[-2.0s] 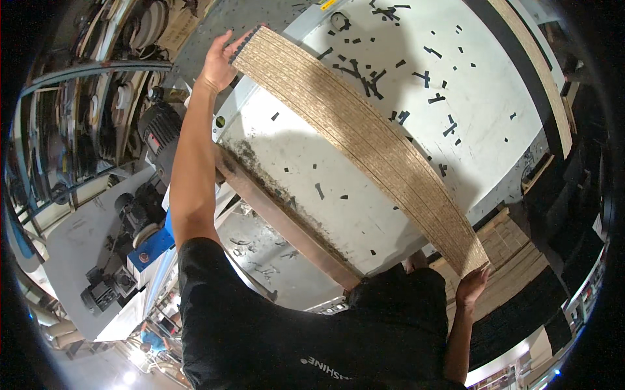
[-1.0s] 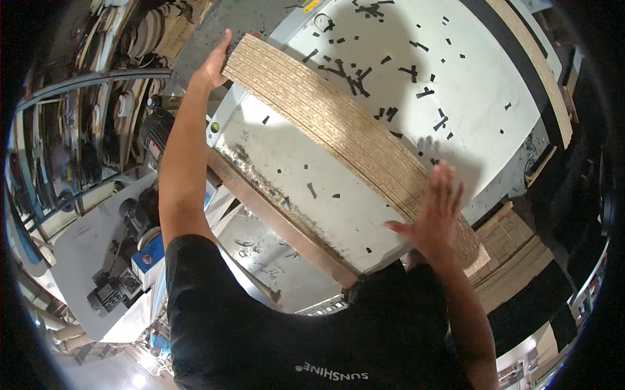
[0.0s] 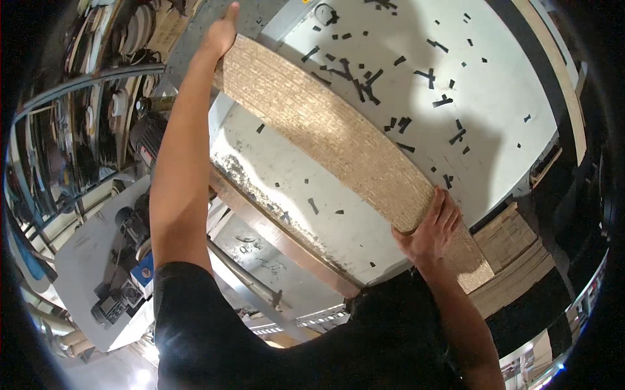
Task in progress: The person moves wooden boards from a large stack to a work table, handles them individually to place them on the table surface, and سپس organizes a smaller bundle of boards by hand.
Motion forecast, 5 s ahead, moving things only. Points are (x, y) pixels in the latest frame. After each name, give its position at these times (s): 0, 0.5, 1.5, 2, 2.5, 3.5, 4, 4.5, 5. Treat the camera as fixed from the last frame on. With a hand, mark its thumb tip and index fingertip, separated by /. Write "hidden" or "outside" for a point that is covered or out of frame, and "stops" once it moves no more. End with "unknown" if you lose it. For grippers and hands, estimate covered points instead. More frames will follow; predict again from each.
bundle of particleboard strips: (353, 152) (358, 157) (391, 173) (452, 111) (490, 82) (499, 93) (494, 87) (514, 114) (514, 114)
long black laminated board: (246, 294) (246, 294) (246, 294) (246, 294) (246, 294) (246, 294) (246, 294) (260, 307) (277, 301)
left hand: (238, 5)/(232, 14) (215, 4)/(227, 17) (366, 173)/(358, 166) (429, 107)/(396, 102) (447, 57)/(425, 63) (383, 281)/(376, 273) (374, 288)/(363, 279) (278, 301)/(262, 313) (313, 307)/(283, 305)
right hand: (400, 224)/(439, 186) (400, 221)/(437, 185) (399, 217)/(438, 182) (454, 165)/(493, 129) (478, 120)/(511, 85) (467, 111)/(501, 77) (467, 109)/(507, 65) (479, 228)/(484, 219) (476, 241)/(477, 230)

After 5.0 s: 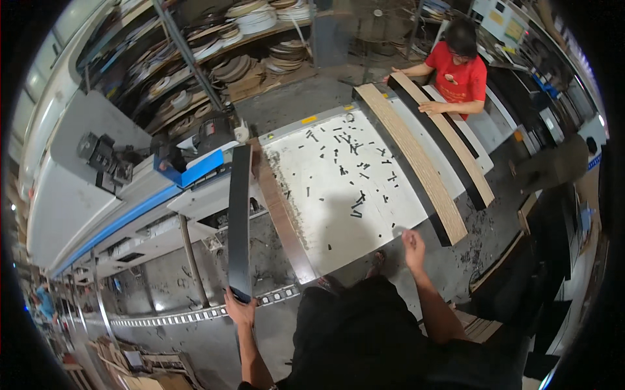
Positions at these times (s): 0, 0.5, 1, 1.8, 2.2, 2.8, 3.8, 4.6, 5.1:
long black laminated board: (239, 255) (327, 247) (362, 256) (337, 246) (323, 239) (297, 225) (241, 179) (357, 186) (377, 183)
left hand: (253, 301)/(226, 288) (285, 327)/(265, 301) (319, 330)/(302, 302) (322, 321)/(302, 294) (323, 307)/(299, 292) (307, 314)/(282, 299) (280, 289)/(257, 267) (375, 182)/(382, 188) (396, 181)/(390, 190)
right hand: (403, 235)/(403, 233) (432, 113)/(397, 115) (442, 136)/(419, 146) (431, 158)/(401, 157) (370, 164)/(343, 174) (381, 127)/(316, 135) (360, 167)/(340, 148) (418, 257)/(420, 250) (423, 258)/(429, 251)

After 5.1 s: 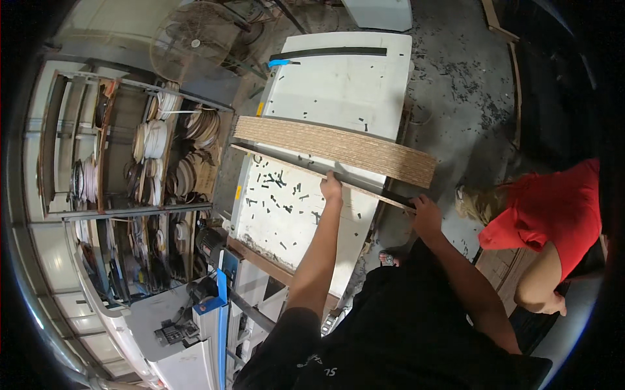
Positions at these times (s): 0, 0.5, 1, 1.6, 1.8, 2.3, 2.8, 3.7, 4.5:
bundle of particleboard strips: (334, 145) (334, 145) (331, 151) (320, 152) stops
left hand: (330, 169)/(336, 176) (327, 161)/(336, 170) (327, 159)/(334, 165) (331, 164)/(335, 167) (325, 192)/(326, 191) (330, 246)/(331, 244) (359, 257)/(356, 254) (329, 328)/(325, 325) (411, 273)/(409, 260)
right hand: (411, 214)/(412, 203) (410, 202)/(419, 195) (407, 193)/(421, 186) (411, 178)/(434, 168) (376, 190)/(398, 148) (374, 185)/(381, 147) (383, 182)/(390, 156) (371, 195)/(379, 163) (496, 332)/(496, 329)

